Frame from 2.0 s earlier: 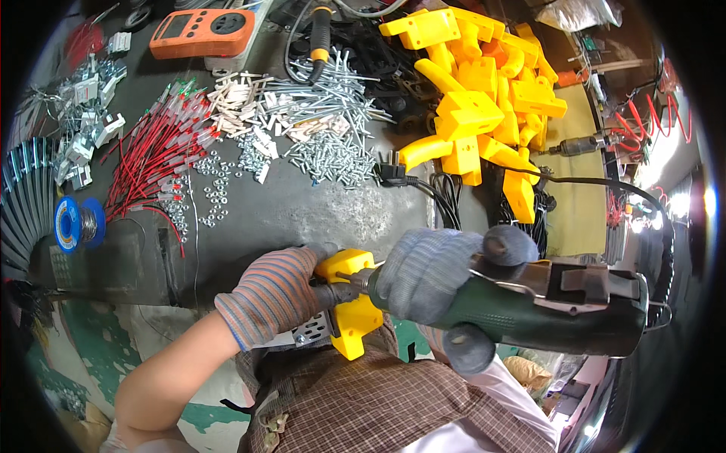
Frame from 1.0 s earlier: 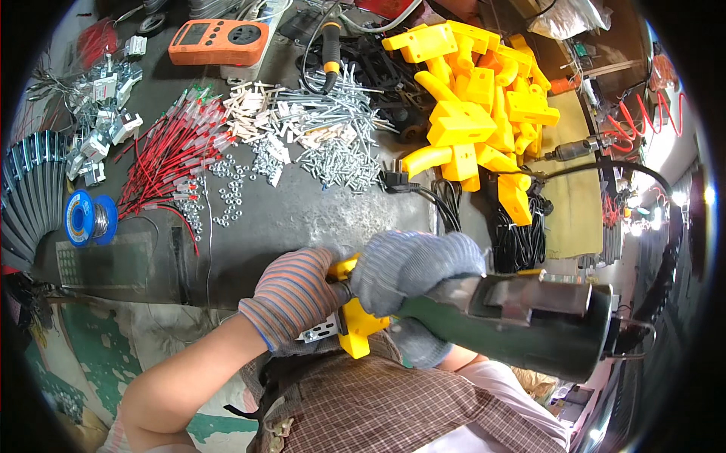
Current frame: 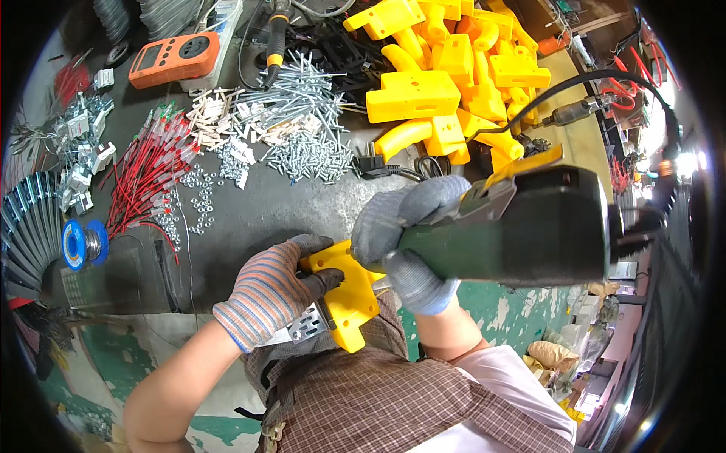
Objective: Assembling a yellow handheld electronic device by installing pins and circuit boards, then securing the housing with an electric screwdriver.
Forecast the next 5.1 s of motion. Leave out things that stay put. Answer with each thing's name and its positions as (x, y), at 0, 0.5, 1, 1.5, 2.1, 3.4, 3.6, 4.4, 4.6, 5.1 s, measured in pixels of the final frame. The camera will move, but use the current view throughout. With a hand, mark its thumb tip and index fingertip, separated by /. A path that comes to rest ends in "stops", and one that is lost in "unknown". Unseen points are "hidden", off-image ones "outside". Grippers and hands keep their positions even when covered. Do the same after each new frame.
yellow handheld device with metal plate: (345, 292) (339, 267) (333, 250) (338, 239) (345, 241) (330, 246) (325, 247) (324, 250) (329, 254) (335, 253)
dark green electric screwdriver: (505, 230) (582, 224) (530, 243) (484, 289) (539, 306) (502, 255) (483, 252) (459, 244) stops
left hand: (338, 278)/(325, 247) (332, 251)/(323, 232) (313, 335)/(305, 321) (365, 292)/(355, 274) (364, 290)/(352, 267) (296, 328)/(283, 305) (303, 299)/(291, 274) (300, 293)/(290, 277) (303, 296)/(293, 280) (209, 191)/(207, 178)
right hand: (355, 242)/(396, 185) (556, 251)/(535, 172) (375, 259)/(364, 224) (323, 354)/(314, 321) (372, 351)/(344, 272) (554, 234)/(536, 212) (535, 232)/(520, 218) (508, 215)/(493, 208) (511, 216)/(492, 219) (513, 217)/(495, 216)

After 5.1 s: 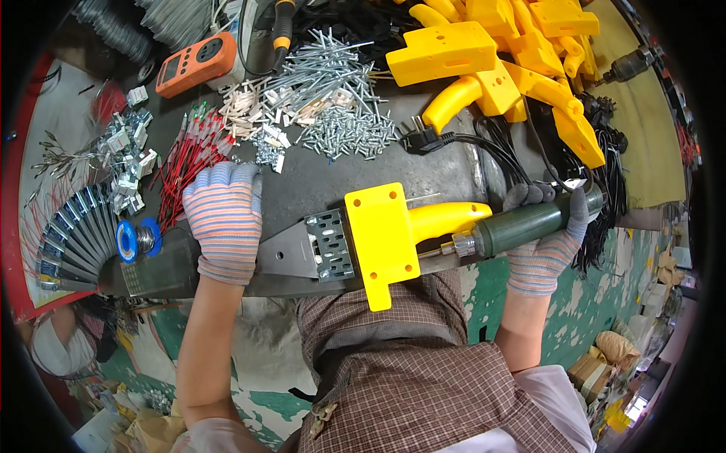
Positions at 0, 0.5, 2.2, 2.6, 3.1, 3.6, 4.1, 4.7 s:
dark green electric screwdriver: (525, 223) (524, 224) (525, 235) (523, 235) (547, 202) (528, 181) (514, 193) (511, 191)
left hand: (252, 181)/(248, 168) (311, 259)/(304, 251) (340, 280)/(336, 272) (343, 278)/(344, 270) (321, 240)/(318, 217) (320, 237)/(318, 210) (331, 247)/(329, 224) (241, 191)/(237, 179)
right hand: (581, 191)/(561, 190) (582, 191)/(562, 189) (588, 205)/(565, 205) (588, 206)/(563, 205) (614, 185)/(593, 157) (591, 157)/(565, 135) (562, 163)/(550, 162) (556, 158)/(544, 152)

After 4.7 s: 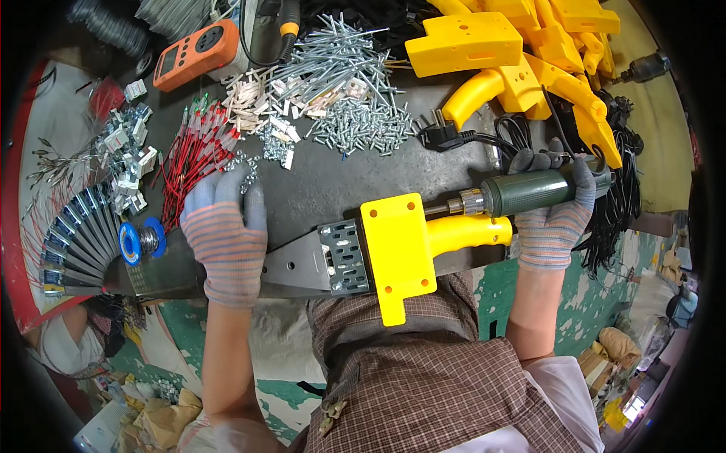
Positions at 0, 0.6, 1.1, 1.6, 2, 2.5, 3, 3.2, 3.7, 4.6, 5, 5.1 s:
yellow handheld device with metal plate: (398, 248) (398, 248) (394, 249) (393, 248) (393, 248) (395, 248) (395, 249) (394, 247) (378, 247) (283, 323) (357, 337) (372, 320)
dark green electric screwdriver: (530, 190) (528, 190) (528, 191) (528, 191) (528, 193) (530, 195) (530, 195) (530, 193) (600, 182) (554, 171) hidden hidden
black power plug with cord: (440, 137) (440, 137) (440, 137) (440, 137) (440, 137) (440, 137) (440, 137) (440, 137) (440, 137) (420, 125) hidden outside
left hand: (247, 188)/(242, 176) (256, 166)/(245, 160) (332, 233)/(329, 227) (336, 238)/(329, 233) (334, 240)/(333, 230) (335, 238)/(335, 227) (342, 247)/(343, 223) (340, 242)/(342, 221) (354, 289)/(342, 221) (274, 341)/(222, 321) (282, 354)/(310, 311) (319, 360)/(322, 310)
right hand: (577, 160)/(564, 152) (579, 161)/(557, 145) (579, 161)/(565, 155) (580, 163)/(557, 145) (579, 163)/(566, 157) (582, 166)/(567, 154) (580, 164)/(566, 152) (581, 161)/(570, 154) (599, 172)/(598, 152) (439, 157)/(437, 127) unknown

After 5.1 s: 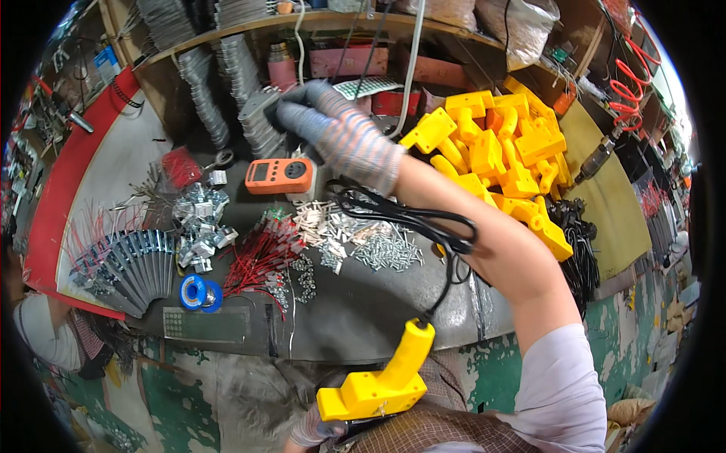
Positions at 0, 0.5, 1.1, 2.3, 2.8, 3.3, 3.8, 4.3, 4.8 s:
yellow handheld device with metal plate: (380, 392) (356, 342) (350, 338) (348, 335) (350, 336) (351, 335) (347, 335) (344, 335) (355, 345)
black power plug with cord: (284, 113) (303, 158) (299, 158) (295, 161) (296, 163) stops
round black knob: hidden hidden hidden hidden hidden hidden hidden (306, 220) (387, 345)
left hand: (336, 415)/(340, 382) (325, 346)/(314, 330) (315, 337)/(309, 326) (307, 336)/(302, 324) (308, 336)/(305, 326) (309, 335)/(305, 325) (305, 334)/(303, 324) (310, 338)/(305, 332) (358, 376)/(327, 347)
right hand: (280, 118)/(281, 116) (297, 161)/(301, 148) (299, 164)/(299, 152) (300, 165)/(301, 155) (302, 160)/(298, 143) (346, 189)/(349, 185) (347, 180)/(350, 179) (326, 220)/(313, 209) (409, 349)/(397, 333)

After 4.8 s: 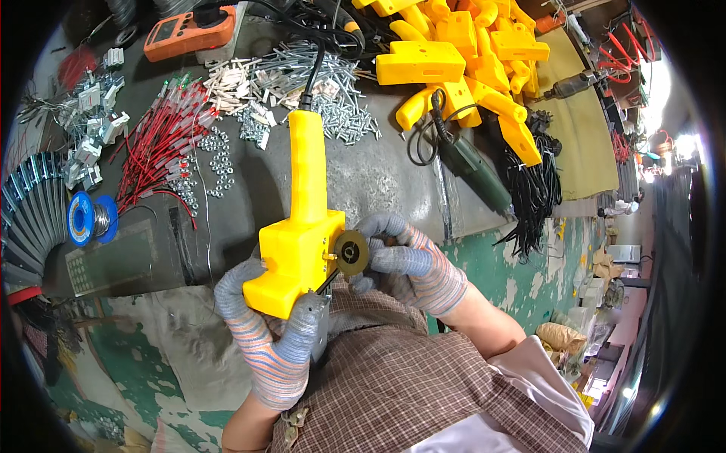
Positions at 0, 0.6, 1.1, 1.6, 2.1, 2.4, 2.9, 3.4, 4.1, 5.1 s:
yellow handheld device with metal plate: (301, 256) (309, 261) (322, 265) (312, 262) (274, 248) (282, 245) (280, 239) stops
round black knob: (351, 251) (350, 259) (360, 261) (346, 267) (294, 251) (272, 251) (272, 251) (273, 246) (271, 240) (273, 249)
left hand: (311, 303)/(259, 263) (341, 310)/(278, 274) (359, 309)/(315, 275) (345, 309)/(295, 277) (247, 276)/(227, 252) (223, 259)/(227, 241) (216, 274)/(194, 251) (264, 272)/(273, 235) (271, 272)/(268, 238) (290, 280)/(278, 243)
right hand: (378, 255)/(355, 231) (371, 250)/(354, 247) (370, 268)/(363, 261) (351, 269)/(352, 250) (294, 270)/(320, 234) (208, 30)/(213, 13) (215, 10)/(207, 7) outside (201, 10)/outside (218, 15)/(211, 13)

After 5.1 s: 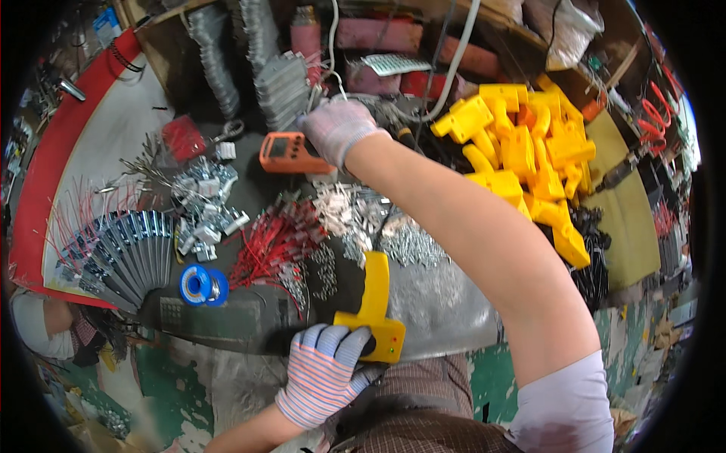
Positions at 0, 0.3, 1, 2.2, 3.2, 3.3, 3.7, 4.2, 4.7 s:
yellow handheld device with metal plate: (370, 336) (370, 336) (370, 336) (364, 346) (361, 325) (357, 327) (388, 327) (366, 336) (366, 336)
round black knob: (362, 344) hidden hidden hidden hidden hidden (303, 400) stops
left hand: (368, 365)/(364, 339) (364, 364)/(369, 345) (366, 369)/(367, 347) (372, 383)/(357, 361) (330, 374)/(324, 355) (331, 375)/(325, 357) (330, 361)/(327, 353) (237, 331)/(237, 322) (229, 353)/(224, 343)
right hand: (320, 138)/(313, 131) (325, 145)/(317, 135) (325, 146)/(313, 139) (326, 341)/(339, 331) (312, 326)/(335, 302) (312, 327)/(335, 305) (332, 295)/(370, 293) (321, 345)/(323, 323) (296, 434)/(291, 429)

